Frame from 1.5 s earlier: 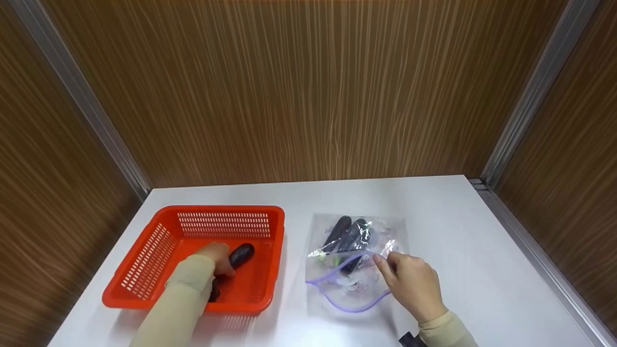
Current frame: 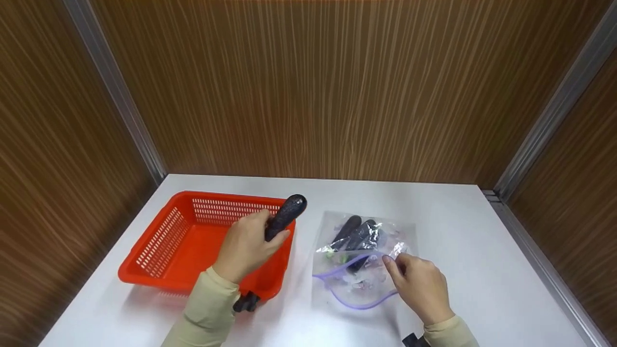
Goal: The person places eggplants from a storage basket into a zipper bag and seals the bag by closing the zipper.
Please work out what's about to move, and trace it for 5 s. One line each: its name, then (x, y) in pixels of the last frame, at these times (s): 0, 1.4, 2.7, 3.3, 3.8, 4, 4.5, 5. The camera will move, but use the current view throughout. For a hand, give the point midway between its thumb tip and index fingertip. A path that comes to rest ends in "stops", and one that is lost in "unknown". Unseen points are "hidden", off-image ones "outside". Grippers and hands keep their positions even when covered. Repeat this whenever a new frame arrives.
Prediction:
dark purple eggplant: (281, 219) (357, 251) (366, 277) (374, 276) (368, 271) (366, 270) (370, 267) (375, 262)
left hand: (288, 228) (358, 256) (362, 279) (368, 273) (361, 273) (360, 274) stops
right hand: (397, 265) (402, 264) (401, 261) (392, 261) (382, 267) (380, 269) stops

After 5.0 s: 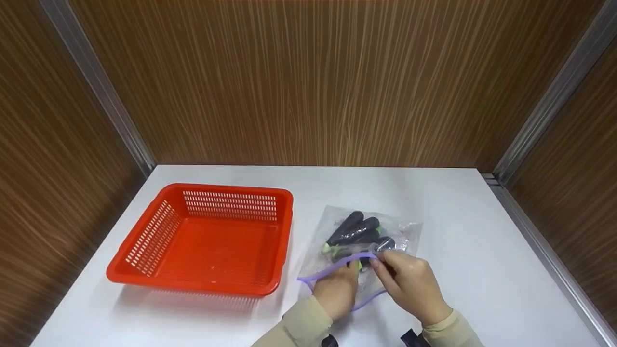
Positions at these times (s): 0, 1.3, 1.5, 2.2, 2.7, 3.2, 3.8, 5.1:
dark purple eggplant: (376, 252) (382, 247) (382, 247) (379, 241) (379, 238) (374, 229) (378, 227) (377, 237)
clear bag with purple zipper: (362, 254) (372, 249) (373, 248) (373, 245) (372, 241) (369, 236) (375, 233) (369, 237)
left hand: (359, 268) (357, 260) (351, 257) (337, 245) (335, 243) (333, 241) (329, 247) (366, 268)
right hand: (384, 264) (406, 239) (406, 239) (408, 244) (421, 247) (426, 238) (440, 235) (424, 251)

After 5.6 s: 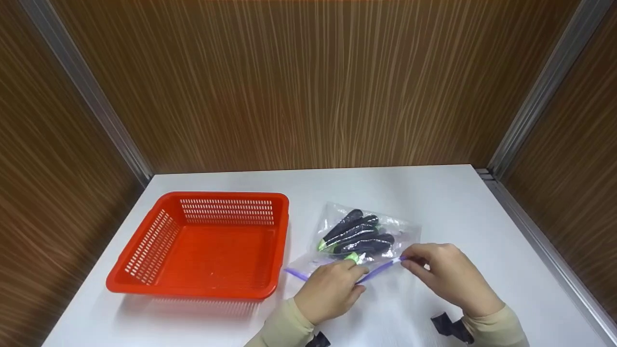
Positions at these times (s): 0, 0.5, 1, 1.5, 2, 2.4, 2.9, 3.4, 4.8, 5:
dark purple eggplant: (371, 248) (369, 252) (369, 253) (369, 251) (369, 248) (370, 247) (378, 250) (381, 248) (410, 233) hidden
clear bag with purple zipper: (360, 244) (358, 250) (357, 250) (357, 250) (358, 248) (358, 245) (365, 244) (369, 241) (399, 235) (404, 234)
left hand: (372, 279) (380, 278) (377, 280) (378, 279) (371, 276) (368, 274) (364, 270) (358, 264) (347, 257) (343, 257)
right hand: (407, 260) (387, 276) (384, 281) (384, 281) (391, 272) (398, 268) (406, 256) (415, 248) (468, 219) (477, 216)

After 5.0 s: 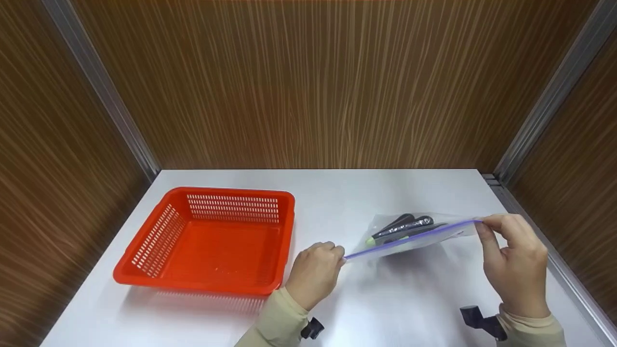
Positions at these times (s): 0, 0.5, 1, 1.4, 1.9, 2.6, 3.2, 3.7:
clear bag with purple zipper: (410, 236) (401, 242) (388, 233) (385, 234) (388, 237) (378, 247) (380, 244) (376, 239)
left hand: (348, 257) (336, 254) (326, 236) (328, 240) (353, 258) (363, 297) (357, 292) (363, 288)
right hand: (484, 220) (470, 231) (452, 233) (451, 237) (439, 230) (425, 241) (434, 259) (392, 270)

